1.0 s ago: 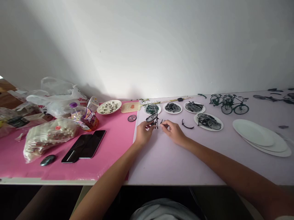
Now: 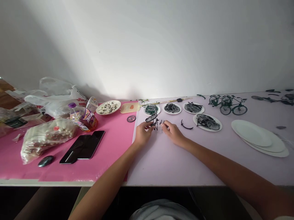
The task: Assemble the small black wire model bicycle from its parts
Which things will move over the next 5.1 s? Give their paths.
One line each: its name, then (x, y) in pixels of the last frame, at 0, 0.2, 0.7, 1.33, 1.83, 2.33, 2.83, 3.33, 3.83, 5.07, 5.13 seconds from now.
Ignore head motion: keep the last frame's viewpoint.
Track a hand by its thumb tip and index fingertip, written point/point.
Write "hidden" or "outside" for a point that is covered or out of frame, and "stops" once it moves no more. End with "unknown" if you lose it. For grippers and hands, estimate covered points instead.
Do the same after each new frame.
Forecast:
small black screwdriver: (165, 126) (164, 125) (165, 126) (164, 127) (166, 126) (168, 119) (172, 119) (171, 118) (171, 118) hidden hidden
left hand: (154, 126)/(153, 123) (154, 126)/(153, 123) (154, 126)/(154, 124) (154, 126)/(153, 123) (154, 125)/(154, 123) (156, 125)/(155, 123) (158, 132)/(159, 124) (156, 134)/(158, 125) (155, 133)/(159, 127) stops
right hand: (161, 125)/(165, 130) (162, 126)/(163, 127) (161, 125)/(167, 129) (161, 127)/(165, 129) (161, 124)/(165, 131) (162, 123)/(169, 126) (164, 121)/(170, 124) (163, 121)/(170, 124) (165, 122)/(171, 125) (159, 130)/(161, 126) (159, 129)/(163, 127)

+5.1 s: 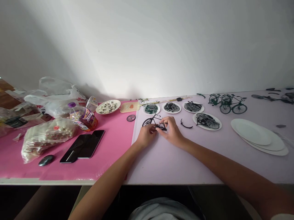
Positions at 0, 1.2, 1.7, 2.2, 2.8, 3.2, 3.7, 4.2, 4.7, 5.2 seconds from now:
partly assembled black model bicycle: (154, 123) (156, 120) (161, 119) (154, 122) stops
small black screwdriver: hidden (172, 117) (173, 118) (164, 126) (165, 125) (165, 125) (164, 125) (165, 126) (163, 125) (162, 125)
left hand: (155, 132)/(160, 127) (158, 130)/(154, 121) (158, 129)/(157, 126) (160, 128)/(160, 128) (152, 128)/(156, 124) stops
right hand: (159, 128)/(162, 126) (163, 122)/(171, 124) (165, 122)/(171, 124) (161, 128)/(165, 130) (161, 124)/(165, 130) (161, 124)/(166, 130) (160, 125)/(164, 129) (161, 123)/(167, 130) (160, 125)/(163, 128) (159, 126)/(162, 127)

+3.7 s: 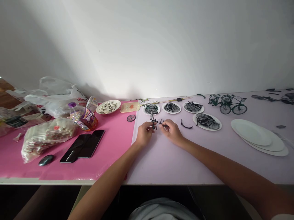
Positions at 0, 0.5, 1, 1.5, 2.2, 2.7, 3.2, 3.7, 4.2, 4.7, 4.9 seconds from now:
small black screwdriver: (164, 125) (165, 126) (163, 125) (162, 125) (165, 126) (163, 125) (164, 126) (164, 125) (164, 126) (169, 120) (173, 116)
right hand: (160, 126)/(164, 129) (161, 124)/(167, 130) (160, 125)/(163, 129) (159, 126)/(162, 128) (160, 124)/(165, 131) (159, 126)/(161, 127) (162, 122)/(165, 130) (161, 124)/(162, 127) (161, 126)/(162, 127) (164, 120)/(166, 121) (169, 116)/(171, 117)

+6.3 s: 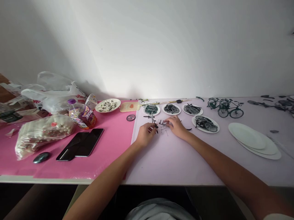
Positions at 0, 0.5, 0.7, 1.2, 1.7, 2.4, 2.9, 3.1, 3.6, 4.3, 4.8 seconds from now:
curved black model fender: (187, 130) (187, 130) (187, 130) (187, 130) (187, 130) (187, 130) (187, 130) (187, 127) (171, 121) (167, 128) (164, 130)
left hand: (156, 128)/(158, 127) (157, 127)/(155, 126) (157, 127)/(155, 125) (158, 128)/(156, 127) (158, 128)/(156, 127) (158, 127)/(156, 129) (158, 128)/(156, 130) (158, 129)/(156, 130) (159, 125)/(157, 127) (155, 122)/(153, 126) (157, 123)/(155, 129)
right hand: (166, 124)/(164, 122) (164, 126)/(164, 125) (163, 127)/(162, 126) (161, 127)/(159, 127) (161, 127)/(159, 127) (163, 126)/(164, 123) (181, 125)/(185, 123) (186, 129)/(186, 126) (171, 124)/(170, 121) (164, 129)/(161, 129) (157, 131)/(160, 133)

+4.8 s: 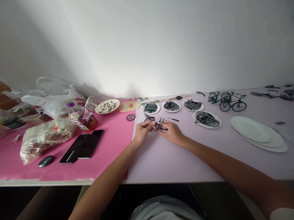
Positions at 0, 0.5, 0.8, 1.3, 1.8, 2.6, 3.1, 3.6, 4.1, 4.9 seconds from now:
left hand: (156, 122)/(155, 127) (155, 122)/(155, 126) (155, 122)/(154, 125) (155, 121)/(154, 126) (155, 121)/(154, 124) (155, 120)/(153, 124) (157, 123)/(156, 124) (158, 124)/(157, 125) (160, 126)/(159, 126) (161, 127)/(159, 127)
right hand: (157, 129)/(160, 131) (160, 127)/(162, 132) (160, 127)/(162, 132) (160, 127)/(162, 131) (160, 129)/(161, 132) (158, 131)/(159, 134) (160, 129)/(157, 124) (162, 127)/(159, 123) (162, 130)/(160, 125) (161, 132)/(164, 129)

